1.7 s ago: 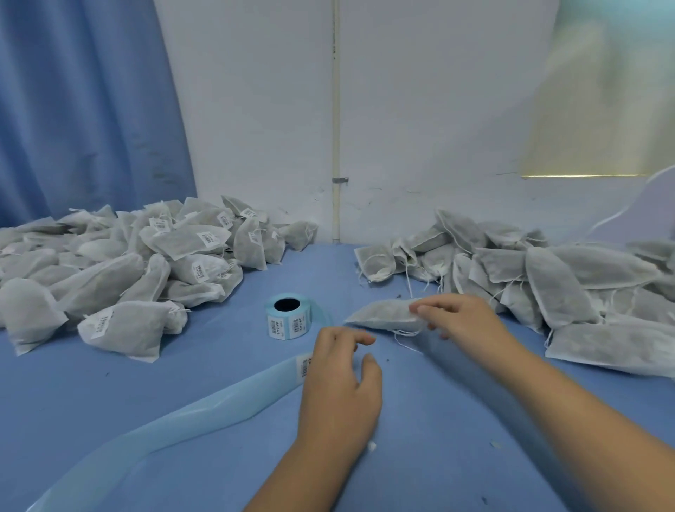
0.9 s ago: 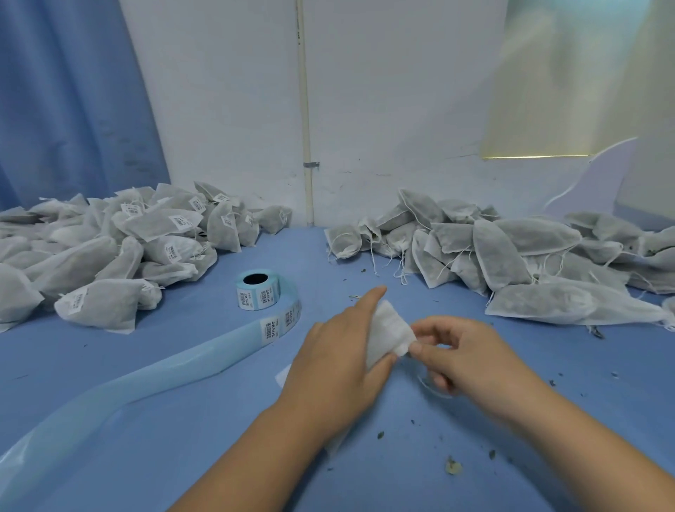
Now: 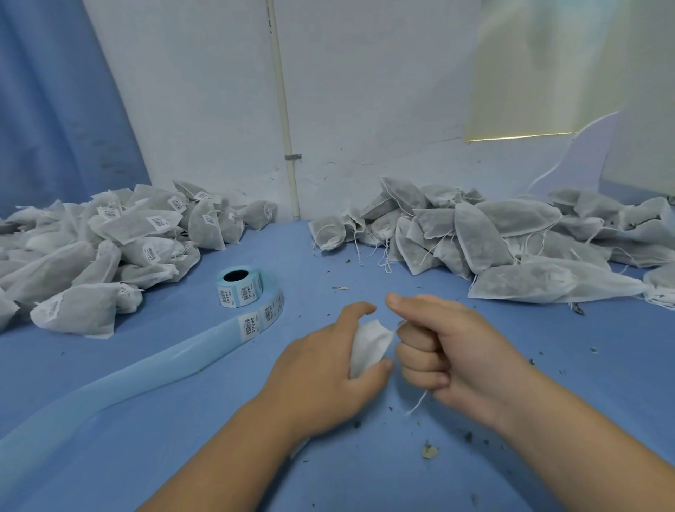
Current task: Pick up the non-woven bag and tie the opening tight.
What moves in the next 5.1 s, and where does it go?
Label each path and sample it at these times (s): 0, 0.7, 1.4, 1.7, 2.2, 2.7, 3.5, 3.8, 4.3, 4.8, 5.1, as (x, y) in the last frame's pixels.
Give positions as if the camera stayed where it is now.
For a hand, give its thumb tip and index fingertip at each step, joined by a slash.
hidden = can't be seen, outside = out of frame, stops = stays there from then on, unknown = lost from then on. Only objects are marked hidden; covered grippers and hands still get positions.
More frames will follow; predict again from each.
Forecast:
white non-woven drawstring bag: (367, 350) (405, 352) (418, 397) (405, 398) (396, 402) (358, 395) (357, 419) (370, 448) (362, 456) (350, 461) (350, 458)
left hand: (391, 361)/(380, 302) (424, 351)/(416, 355) (446, 332)/(449, 350) (441, 335)/(441, 353) (440, 340)/(451, 354) (383, 285)/(398, 278) (399, 317)/(398, 328) (395, 318)/(397, 332) (399, 328)/(396, 342) (401, 338)/(407, 359) (401, 342)/(407, 361)
right hand: (386, 303)/(431, 328) (493, 249)/(540, 274) (477, 273)/(526, 287) (467, 270)/(520, 288) (443, 269)/(482, 298) (389, 329)/(434, 357) (403, 318)/(416, 329) (423, 304)/(431, 345) (400, 332)/(408, 345) (404, 349)/(409, 354) (413, 355)/(407, 358)

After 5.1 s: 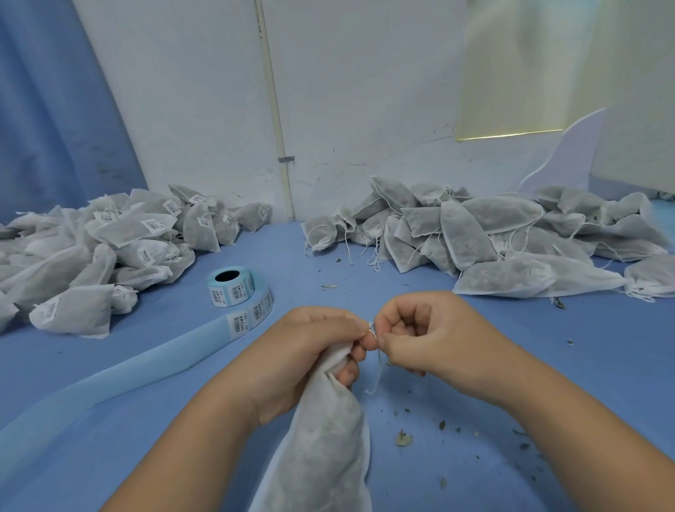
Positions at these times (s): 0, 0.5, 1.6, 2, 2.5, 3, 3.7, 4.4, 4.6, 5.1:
white non-woven drawstring bag: (320, 443) (320, 444) (318, 434) (326, 429) (323, 429) (325, 433) (328, 435) (328, 439) stops
left hand: (370, 335)/(375, 352) (367, 331)/(371, 346) (370, 316)/(373, 314) (370, 312)/(377, 322) (361, 313)/(371, 326) (356, 308)/(358, 323) (369, 317)/(372, 335) (373, 317)/(369, 329) (369, 316)/(368, 326) (366, 322)/(372, 340)
right hand: (382, 347)/(378, 350) (373, 327)/(367, 316) (387, 321)/(388, 330) (376, 325)/(381, 329) (387, 309)/(386, 315) (353, 315)/(361, 315) (370, 328)/(376, 336) (372, 326)/(367, 336) (371, 324)/(375, 337) (374, 318)/(362, 325)

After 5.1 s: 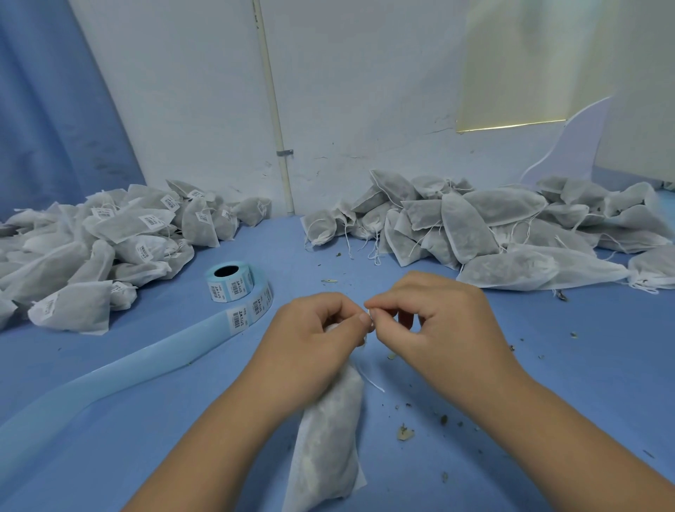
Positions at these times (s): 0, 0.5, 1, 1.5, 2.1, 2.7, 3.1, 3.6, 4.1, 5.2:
white non-woven drawstring bag: (328, 436) (326, 435) (326, 434) (320, 430) (322, 432) (328, 435) (319, 429) (315, 427) (312, 423) (354, 397)
left hand: (366, 316)/(372, 334) (369, 315)/(372, 323) (365, 315)/(370, 333) (365, 306)/(372, 321) (366, 310)/(370, 321) (371, 308)/(374, 332) (365, 303)/(370, 319) (369, 305)/(372, 318) (354, 306)/(364, 319) (399, 349)/(400, 311)
right hand: (374, 312)/(362, 318) (372, 322)/(373, 334) (376, 319)/(370, 327) (367, 314)/(368, 324) (374, 313)/(375, 314) (373, 318)/(374, 331) (394, 302)/(396, 315) (403, 297)/(393, 299) (381, 319)/(375, 313) (424, 264)/(435, 272)

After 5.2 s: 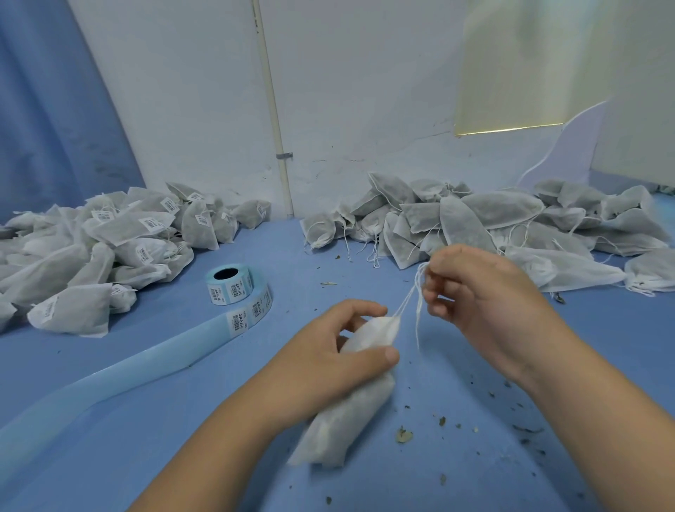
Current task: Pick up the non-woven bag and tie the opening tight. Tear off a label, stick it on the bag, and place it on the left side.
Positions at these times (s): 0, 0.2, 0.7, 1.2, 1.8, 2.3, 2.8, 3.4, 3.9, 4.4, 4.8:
white non-woven drawstring bag: (353, 399) (361, 391) (356, 365) (358, 359) (332, 344) (189, 344) (193, 359) stops
blue label roll with backing strip: (229, 284) (229, 284) (229, 284) (229, 284) (229, 284) (229, 284) (229, 284) (218, 284) (214, 284) (210, 284) (209, 285)
left hand: (398, 352)/(398, 314) (395, 367)/(407, 337) (346, 313)/(342, 340) (360, 296)/(359, 333) (337, 297)/(340, 316) (176, 307)/(185, 320) (184, 325)/(184, 334) (183, 324)/(180, 337) (187, 326)/(187, 332) (188, 327)/(195, 338) (185, 325)/(190, 338)
right hand: (422, 267)/(433, 275) (429, 263)/(433, 270) (411, 272)/(412, 277) (370, 324)/(361, 324) (365, 323)/(353, 289) (319, 342)/(306, 337) (230, 323)/(220, 298) (221, 324)/(221, 323) (219, 326)/(222, 324) (227, 328)/(219, 323) (245, 327)/(235, 289)

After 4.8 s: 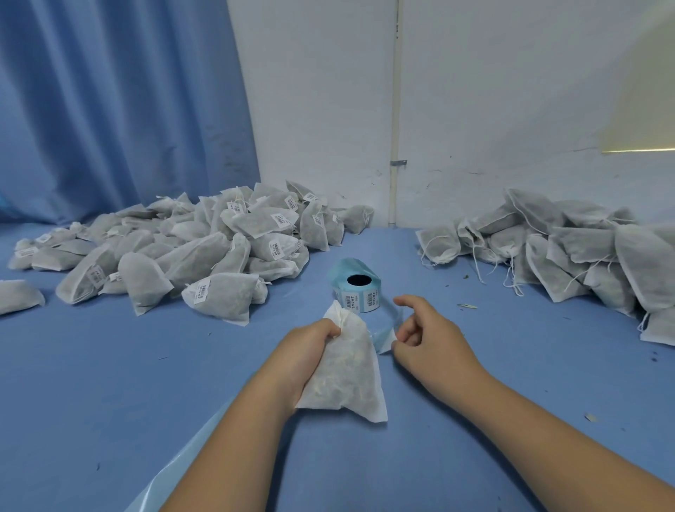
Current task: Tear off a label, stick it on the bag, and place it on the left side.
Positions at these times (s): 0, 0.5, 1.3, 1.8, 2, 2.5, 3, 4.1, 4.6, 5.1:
white non-woven drawstring bag: (347, 366) (360, 356) (426, 402) (425, 385) (432, 388) (443, 401) (422, 400) (357, 336) (198, 191) (198, 191)
white barcode label: (388, 341) (440, 352) (492, 313) (478, 343) (474, 350) (467, 352) (453, 335) (327, 288) (173, 183) hidden
left hand: (339, 331)/(344, 345) (343, 318)/(347, 329) (453, 361)/(447, 373) (444, 347)/(441, 354) (451, 353)/(450, 358) (473, 357)/(481, 362) (437, 333)/(456, 361) (318, 289)/(346, 297) (349, 300)/(344, 294) (341, 326)/(336, 336)
right hand: (398, 343)/(388, 300) (457, 361)/(448, 320) (500, 334)/(497, 305) (485, 359)/(484, 307) (466, 366)/(471, 319) (464, 362)/(464, 303) (463, 372)/(441, 315) (346, 323)/(345, 319) (344, 206)/(343, 205) (422, 269)/(405, 265)

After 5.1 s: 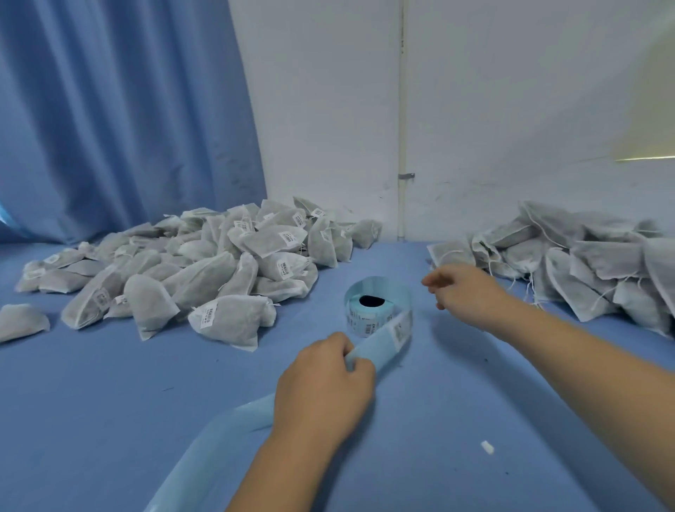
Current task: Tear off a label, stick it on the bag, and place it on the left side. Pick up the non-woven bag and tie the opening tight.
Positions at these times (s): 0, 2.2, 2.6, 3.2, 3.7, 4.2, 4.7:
blue label roll with backing strip: (372, 314) (369, 312) (390, 314) stops
white non-woven drawstring bag: (662, 270) (662, 270) (662, 270) (662, 270) (662, 270) (662, 270) (638, 283)
left hand: (357, 355)/(351, 366) (293, 363)/(291, 385) (158, 484)/(163, 500) (388, 364)/(394, 341) (517, 357)/(531, 351) (530, 371)/(552, 375) (533, 369)/(546, 368)
right hand: (439, 290)/(421, 285) (392, 305)/(377, 310) (412, 313)/(401, 307) (514, 382)/(495, 367) (575, 385)/(544, 382) outside (657, 287)/(674, 296)

